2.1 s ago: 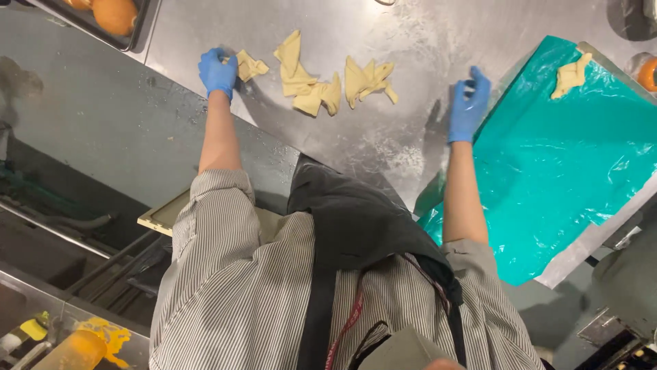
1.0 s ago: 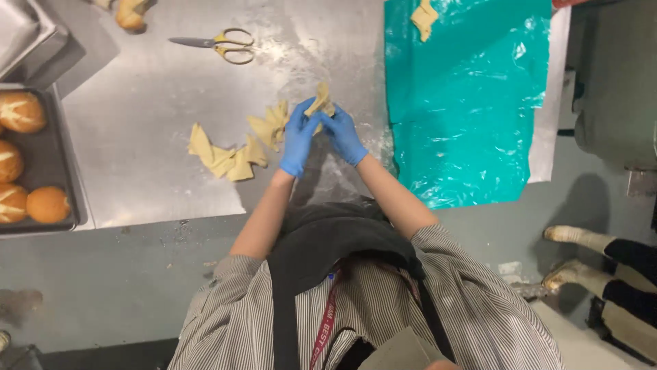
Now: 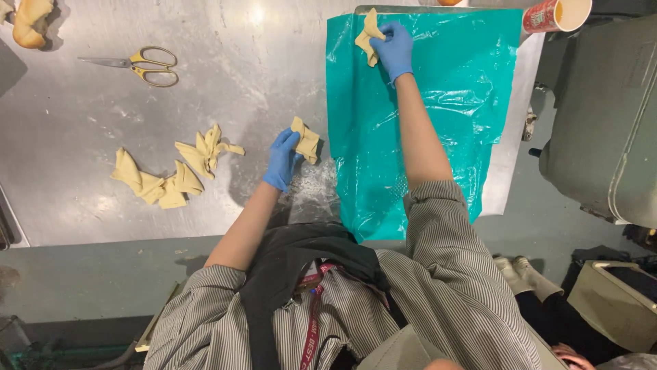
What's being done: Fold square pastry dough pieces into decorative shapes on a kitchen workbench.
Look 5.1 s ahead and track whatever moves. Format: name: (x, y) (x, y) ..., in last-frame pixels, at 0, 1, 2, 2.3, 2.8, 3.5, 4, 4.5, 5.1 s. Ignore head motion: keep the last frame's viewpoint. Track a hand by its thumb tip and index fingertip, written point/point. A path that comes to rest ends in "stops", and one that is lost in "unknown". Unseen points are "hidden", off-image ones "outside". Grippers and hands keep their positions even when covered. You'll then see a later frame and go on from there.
folded pastry dough piece: (306, 141) (375, 75) (400, 31) (389, 39) (389, 39) hidden hidden hidden hidden
folded pastry dough piece: (125, 169) (125, 169) (125, 169) (125, 169) (120, 166) (258, 189) (243, 187) (243, 186) (234, 178)
left hand: (296, 133)/(299, 126) (363, 94)/(343, 64) (250, 167)/(237, 156) (133, 202)/(121, 199) (123, 180)/(109, 183) (237, 224)/(229, 209) (231, 196)/(228, 185) (230, 200)/(219, 178) (226, 194)/(215, 177)
right hand: (373, 39)/(383, 29) (376, 72)/(377, 60) (407, 25)/(414, 10) (363, 79)/(377, 56) (252, 203)/(247, 193) (245, 193)/(240, 184) (237, 205)/(238, 187) (228, 215)/(235, 194) (225, 203)/(234, 182)

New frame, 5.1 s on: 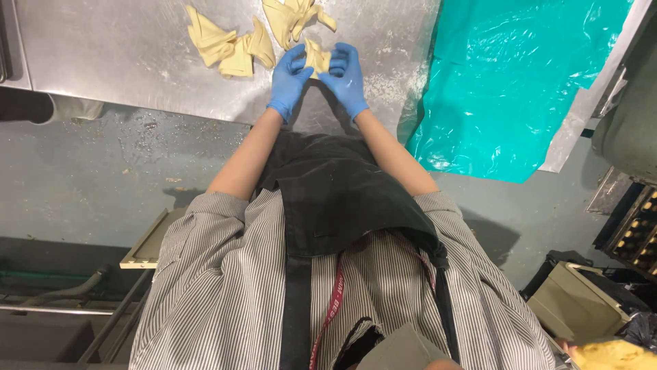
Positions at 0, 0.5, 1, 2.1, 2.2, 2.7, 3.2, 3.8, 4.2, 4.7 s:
folded pastry dough piece: (316, 59) (320, 67) (325, 69) (328, 76) (328, 77) (333, 80) (328, 72) (331, 75) (332, 69) (331, 69)
left hand: (311, 70)/(303, 46) (314, 71)/(308, 54) (317, 68)/(314, 49) (323, 72)/(319, 60) (322, 72)/(321, 60) (329, 67)/(327, 55) (323, 66)/(315, 51) (326, 103)/(323, 95) (328, 104)/(329, 90) (331, 92)/(326, 86)
right hand: (319, 72)/(336, 48) (321, 82)/(330, 65) (332, 70)/(337, 64) (334, 72)/(339, 51) (336, 73)/(341, 51) (337, 64)/(341, 53) (335, 64)/(340, 62) (340, 103)/(339, 97) (340, 103)/(338, 93) (334, 98)/(336, 89)

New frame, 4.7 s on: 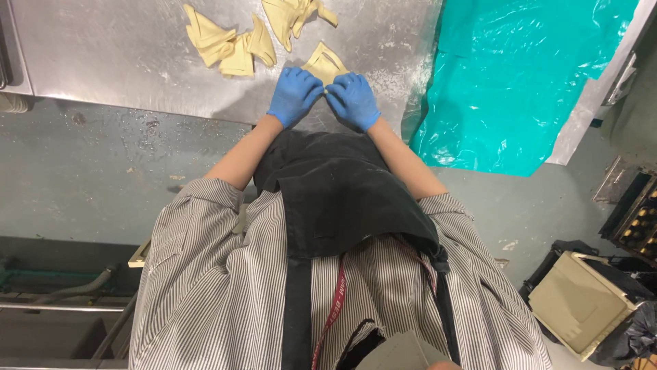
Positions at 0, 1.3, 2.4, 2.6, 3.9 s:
left hand: (324, 92)/(319, 85) (307, 70)/(310, 58) (320, 102)/(322, 87) (320, 94)/(320, 77) (322, 69)/(314, 51)
right hand: (327, 97)/(329, 88) (329, 95)/(326, 90) (329, 76)/(329, 68) (329, 74)/(330, 66) (338, 77)/(341, 61)

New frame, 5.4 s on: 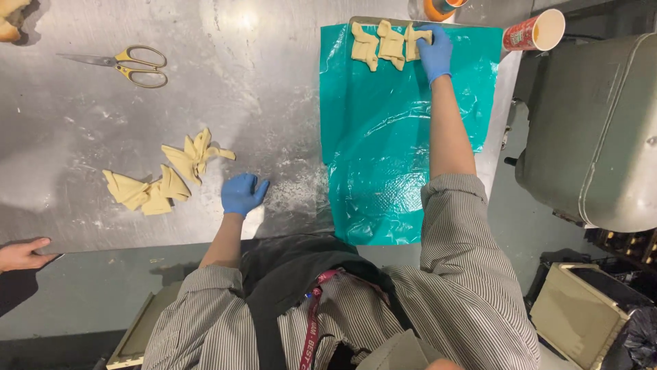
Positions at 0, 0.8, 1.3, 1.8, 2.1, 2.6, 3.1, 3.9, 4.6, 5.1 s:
folded pastry dough piece: (124, 187) (124, 187) (124, 187) (134, 183) (131, 180) (214, 188) (231, 193) (235, 189) (248, 191) (254, 190)
left hand: (268, 182)/(253, 188) (267, 182)/(253, 186) (257, 190)/(245, 194) (116, 189)/(112, 192) (131, 183)/(122, 186) (203, 207)/(199, 196) (217, 221)/(211, 209) (208, 197)/(214, 188) (225, 195)/(228, 183) (242, 189)/(240, 179)
right hand: (420, 38)/(424, 28) (419, 25)/(427, 20) (304, 135)/(304, 121) (245, 208)/(241, 199) (224, 208)/(219, 200) (205, 219)/(205, 206) (232, 214)/(232, 204) (250, 203)/(246, 194) (261, 199)/(267, 183) (258, 192)/(263, 178)

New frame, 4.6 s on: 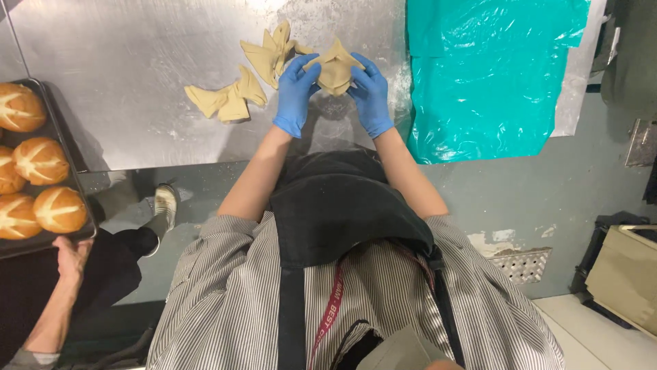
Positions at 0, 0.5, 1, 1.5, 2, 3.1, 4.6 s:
folded pastry dough piece: (335, 70) (328, 93) (328, 89) (327, 92) (331, 89) (326, 86) (338, 93)
left hand: (316, 66)/(316, 56) (318, 86)/(313, 79) (322, 78)/(319, 75) (320, 102)/(320, 96) (322, 107)/(321, 101) (326, 92)/(323, 84) (332, 86)/(327, 78)
right hand: (356, 68)/(359, 54) (336, 88)/(340, 74) (329, 79)/(329, 60) (334, 102)/(332, 94) (334, 109)/(332, 101) (330, 90)/(332, 78) (343, 100)/(361, 72)

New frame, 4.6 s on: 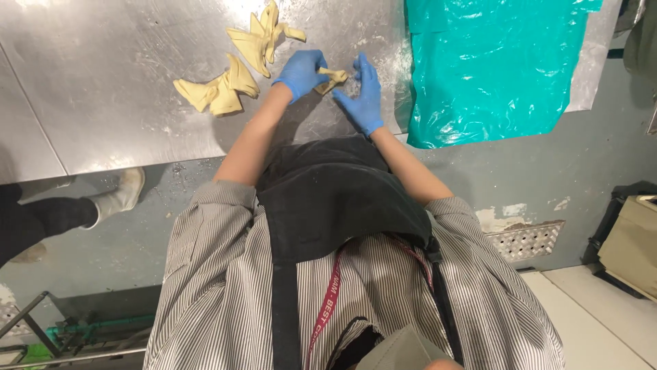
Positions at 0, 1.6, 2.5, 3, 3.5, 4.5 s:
folded pastry dough piece: (332, 80) outside outside outside outside hidden
folded pastry dough piece: (194, 94) (194, 94) (194, 94) (200, 98) (214, 73) (310, 46)
left hand: (325, 73)/(320, 64) (383, 35)/(387, 48) (376, 43)/(382, 56) (191, 101)/(192, 111) (223, 77)/(213, 79) (306, 74)/(300, 52)
right hand: (336, 89)/(354, 58) outside outside (370, 87)/(371, 72) (306, 100)/(300, 87) (317, 75)/(316, 63)

